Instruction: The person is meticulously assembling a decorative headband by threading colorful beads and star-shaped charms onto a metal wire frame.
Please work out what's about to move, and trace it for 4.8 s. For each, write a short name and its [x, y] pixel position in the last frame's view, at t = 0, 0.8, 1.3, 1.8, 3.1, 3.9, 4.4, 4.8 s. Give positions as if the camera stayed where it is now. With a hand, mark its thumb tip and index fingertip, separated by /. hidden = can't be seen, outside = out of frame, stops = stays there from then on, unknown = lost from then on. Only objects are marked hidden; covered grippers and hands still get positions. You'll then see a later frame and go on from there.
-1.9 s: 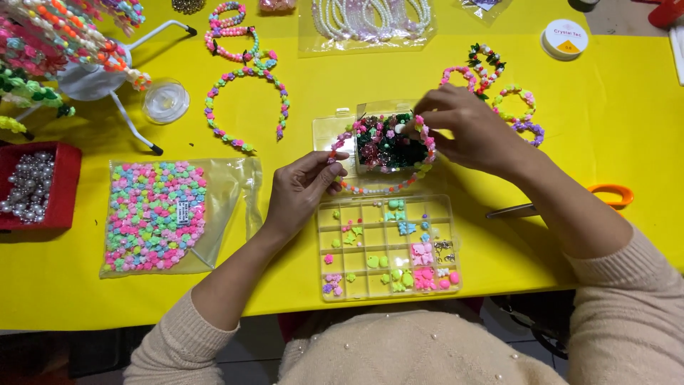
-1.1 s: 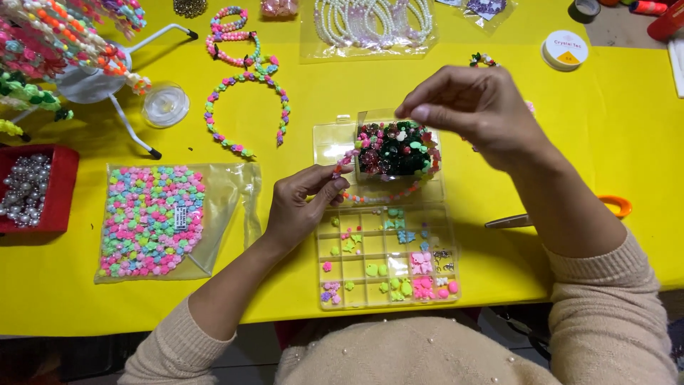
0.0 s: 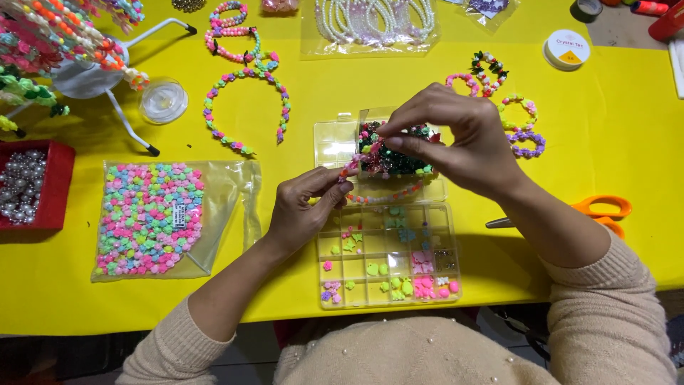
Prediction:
right hand: [384, 144]/[382, 133] [392, 138]/[376, 132] [391, 142]/[386, 141] [393, 144]/[383, 142] [410, 110]/[407, 106] [429, 117]/[418, 117] [431, 112]/[417, 110] [433, 111]/[417, 105]

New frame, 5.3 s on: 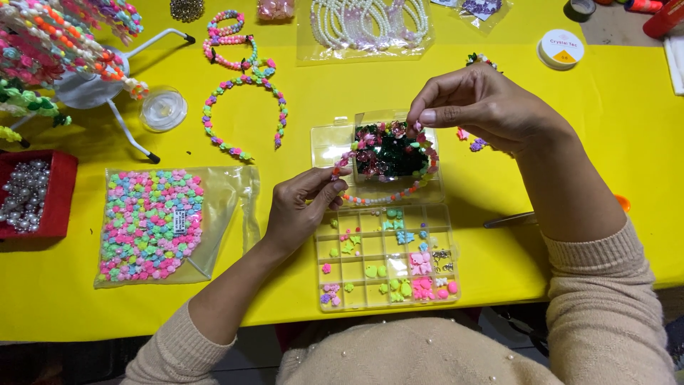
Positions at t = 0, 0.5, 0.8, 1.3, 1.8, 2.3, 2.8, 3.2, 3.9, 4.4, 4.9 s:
partly beaded wire headband with small orange and white beads: [387, 200] [387, 200] [387, 200] [387, 200] [386, 200] [379, 197] [377, 194] [377, 195] [375, 191] [331, 162] [308, 96]
small clear box of dark green and pink charms: [389, 148] [389, 148] [389, 148] [389, 148] [389, 148] [389, 148] [389, 148] [389, 148] [389, 148] [389, 148] [388, 130]
left hand: [341, 187]/[347, 173] [341, 186]/[347, 171] [341, 187]/[347, 173] [341, 187]/[346, 172] [341, 185]/[346, 172] [334, 174]/[341, 168] [332, 173]/[339, 170] [332, 174]/[339, 170] [326, 171]/[333, 164] [280, 131]/[289, 127] [271, 62]/[278, 65]
right hand: [423, 123]/[411, 122] [421, 123]/[410, 126] [420, 123]/[408, 126] [422, 128]/[409, 117] [438, 120]/[426, 106] [434, 188]/[434, 171] [451, 213]/[445, 210] [448, 209]/[445, 209] [445, 216]/[446, 212] [431, 202]/[440, 201] [423, 154]/[428, 155]

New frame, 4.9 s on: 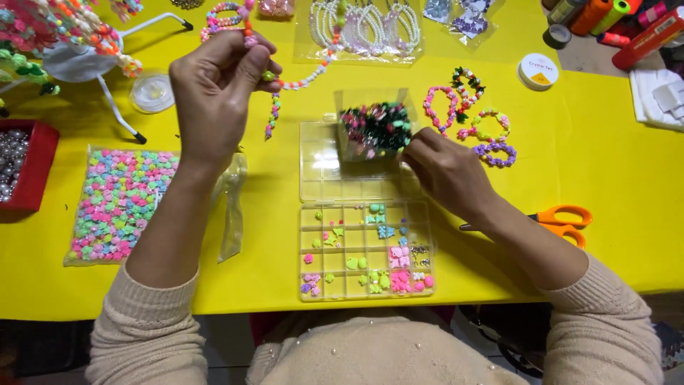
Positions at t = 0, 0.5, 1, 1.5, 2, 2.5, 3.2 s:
partly beaded wire headband with small orange and white beads: [301, 83] [361, 128] [360, 135] stops
small clear box of dark green and pink charms: [374, 127] [370, 86] stops
left hand: [268, 47]/[274, 51] [313, 104]/[322, 106] [320, 120]/[328, 118] [317, 120]/[327, 115] [317, 120]/[327, 117] [317, 122]/[327, 118] [329, 134]/[334, 122]
right hand: [406, 155]/[410, 155] [401, 112]/[398, 107] [436, 212]/[428, 212] [425, 210]/[423, 210] [432, 216]/[427, 215] [422, 212]/[426, 213] [371, 77]/[376, 78]

